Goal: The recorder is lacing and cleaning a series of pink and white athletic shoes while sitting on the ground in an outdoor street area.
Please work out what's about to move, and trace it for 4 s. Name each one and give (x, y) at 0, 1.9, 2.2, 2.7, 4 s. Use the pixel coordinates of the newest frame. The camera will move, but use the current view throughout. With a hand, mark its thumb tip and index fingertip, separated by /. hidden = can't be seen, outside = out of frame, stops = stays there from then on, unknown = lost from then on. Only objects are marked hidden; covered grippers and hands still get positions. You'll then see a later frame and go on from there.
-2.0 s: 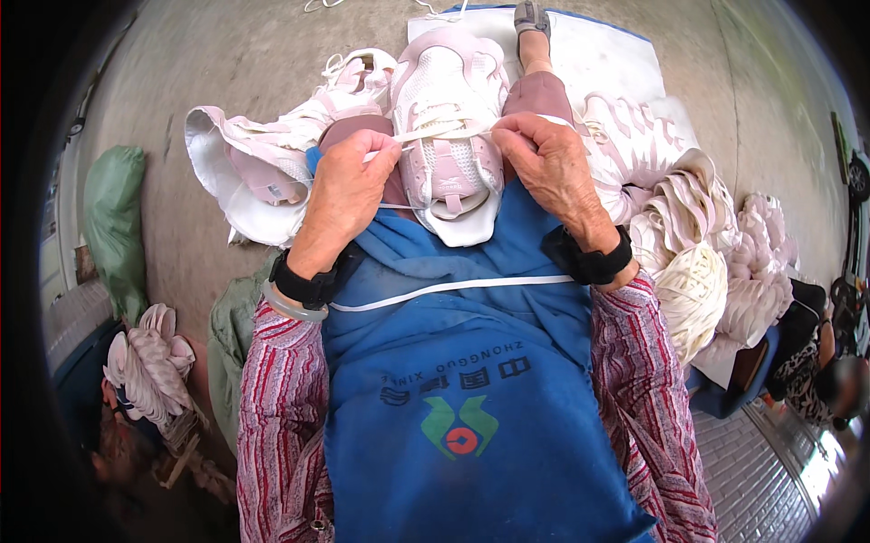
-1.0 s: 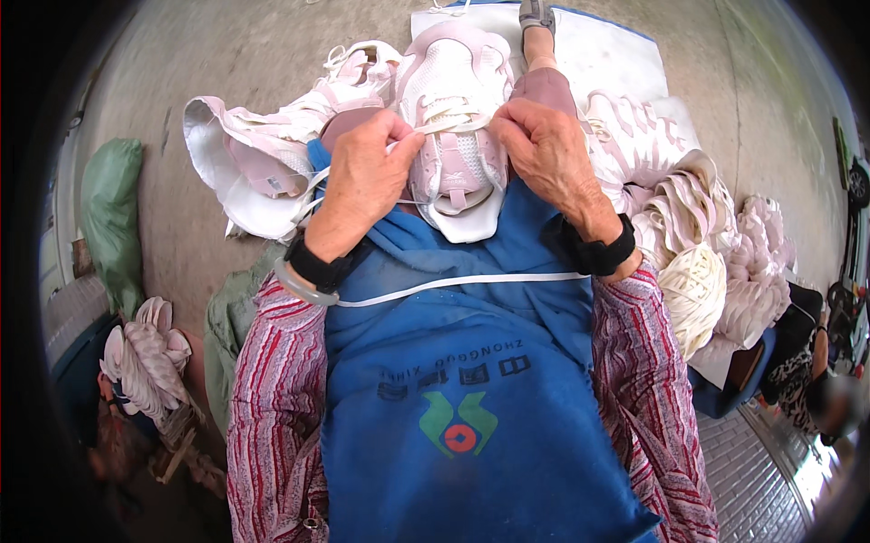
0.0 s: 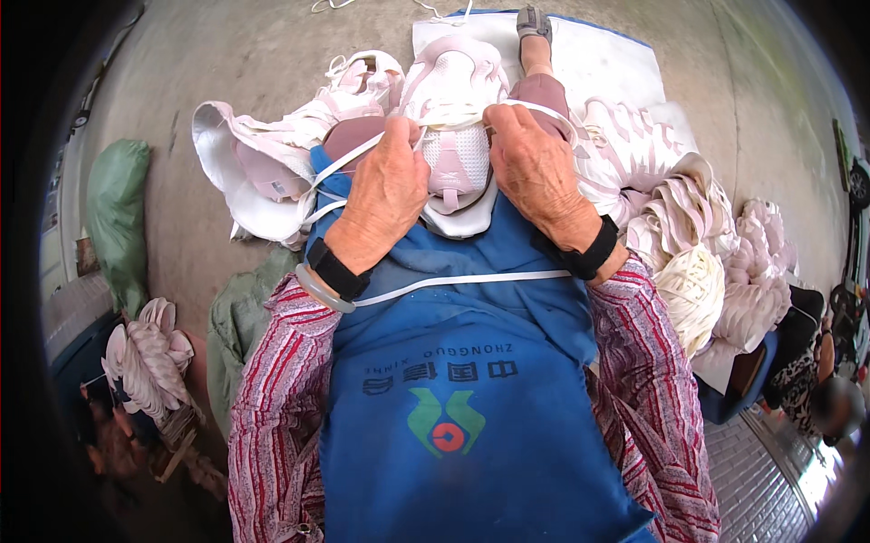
pink and white sneaker: (454, 125) (397, 136) (355, 170) (404, 156) (447, 110)
white shoelace: (453, 118) (391, 132) (349, 165) (402, 155) (448, 131)
left hand: (414, 153)/(412, 135) (383, 279)/(363, 267) (216, 477)/(214, 480) (124, 482)/(127, 485) (408, 138)/(415, 146)
right hand: (497, 140)/(498, 122) (440, 360)/(446, 347) (437, 415)/(429, 406) unknown

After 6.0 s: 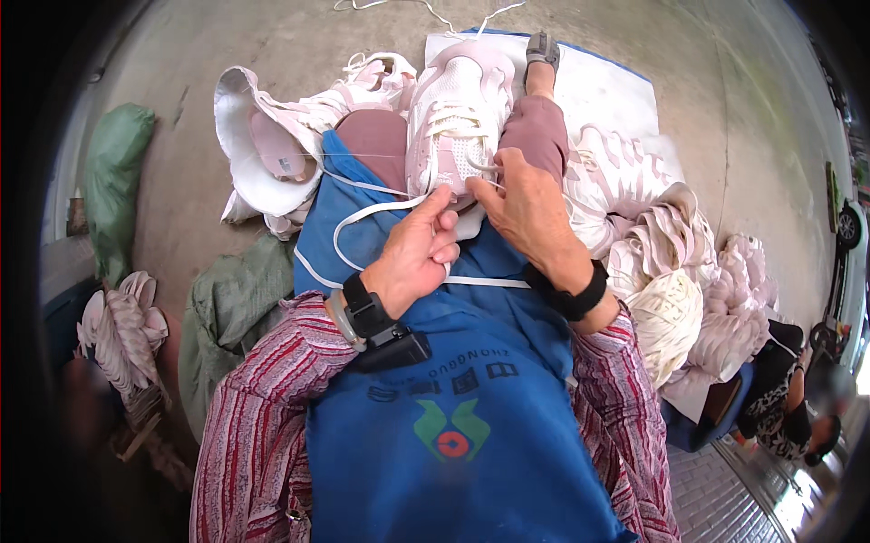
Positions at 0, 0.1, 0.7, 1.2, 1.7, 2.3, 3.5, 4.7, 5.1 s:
pink and white sneaker: (458, 129) (456, 126) (453, 132) (456, 132) (453, 133) (455, 136) (441, 141) (459, 128) (457, 133)
left hand: (444, 188)/(451, 202) (449, 182)/(453, 197) (456, 191)/(459, 218) (444, 200)/(454, 222) (447, 211)/(455, 229) (99, 263)/(106, 247) (401, 169)/(406, 160) (431, 158)/(435, 150) (436, 154)/(431, 150)
right hand: (477, 182)/(503, 172) (481, 174)/(500, 171) (482, 192)/(499, 187) (428, 216)/(442, 219) (464, 199)/(468, 202) (610, 156)/(614, 161) (483, 161)/(484, 154) stops

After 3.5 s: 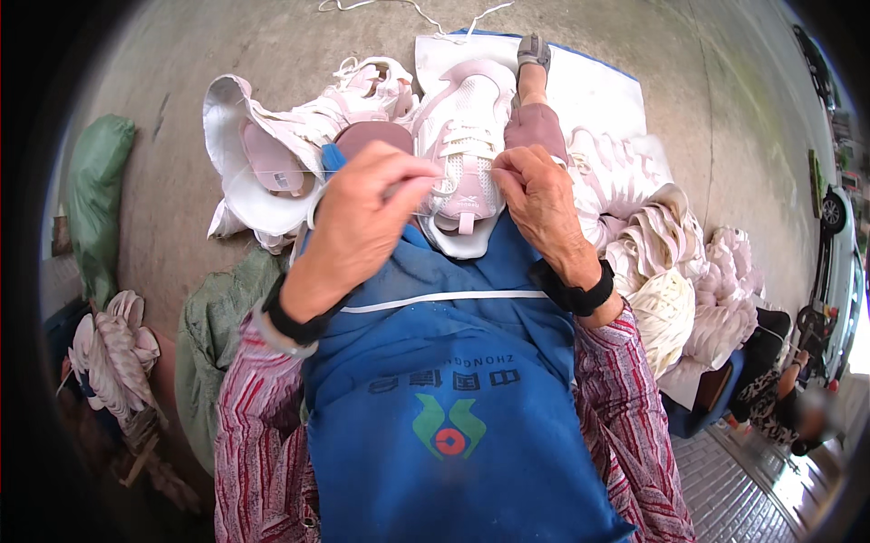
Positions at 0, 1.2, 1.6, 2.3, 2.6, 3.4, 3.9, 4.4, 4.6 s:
pink and white sneaker: (462, 152) (476, 137) (474, 143) stops
left hand: (426, 182)/(431, 174) (448, 167)/(451, 159) (453, 164)/(448, 160) (448, 162)/(445, 155) (451, 162)/(444, 153) (567, 276)/(582, 260) (581, 365)/(578, 355) (451, 212)/(439, 211) (453, 178)/(451, 165)
right hand: (500, 172)/(502, 165) (494, 175)/(496, 167) (493, 173)/(497, 164) (488, 172)/(491, 164) (489, 174)/(492, 165) (588, 179)/(577, 192) (574, 221)/(565, 226) (526, 179)/(526, 173) (489, 180)/(491, 169)

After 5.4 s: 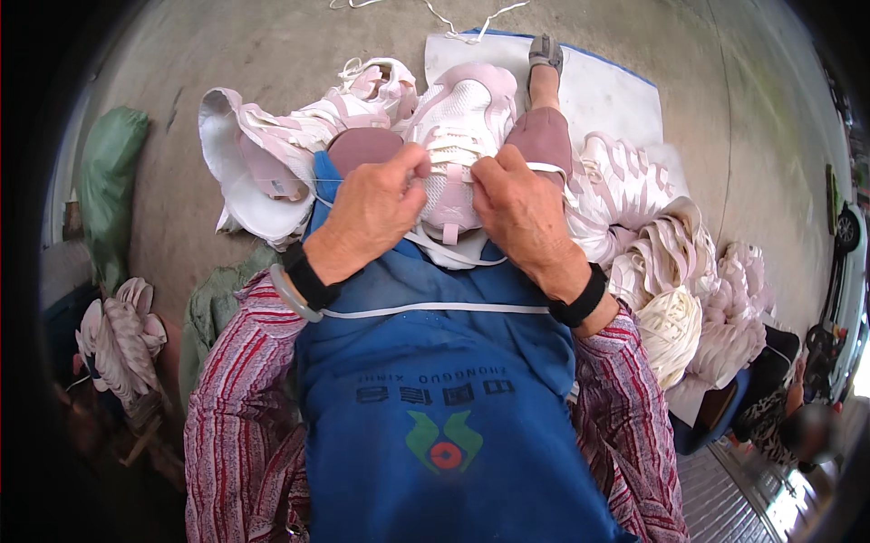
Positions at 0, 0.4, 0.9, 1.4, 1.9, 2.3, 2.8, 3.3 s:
white shoelace: (453, 149) (458, 148) (457, 151) (458, 157) (460, 158) (466, 163) (455, 160) (458, 150)
left hand: (416, 185)/(422, 169) (429, 180)/(441, 162) (421, 211)/(444, 179) (427, 220)/(447, 177) (428, 221)/(444, 186) (372, 270)/(387, 268) (416, 244)/(430, 234) (424, 226)/(437, 235)
right hand: (481, 187)/(485, 180) (477, 186)/(482, 175) (476, 191)/(480, 183) (489, 194)/(489, 179) (501, 205)/(501, 198) (535, 188)/(527, 180) (482, 186)/(485, 177) (485, 179)/(485, 175)

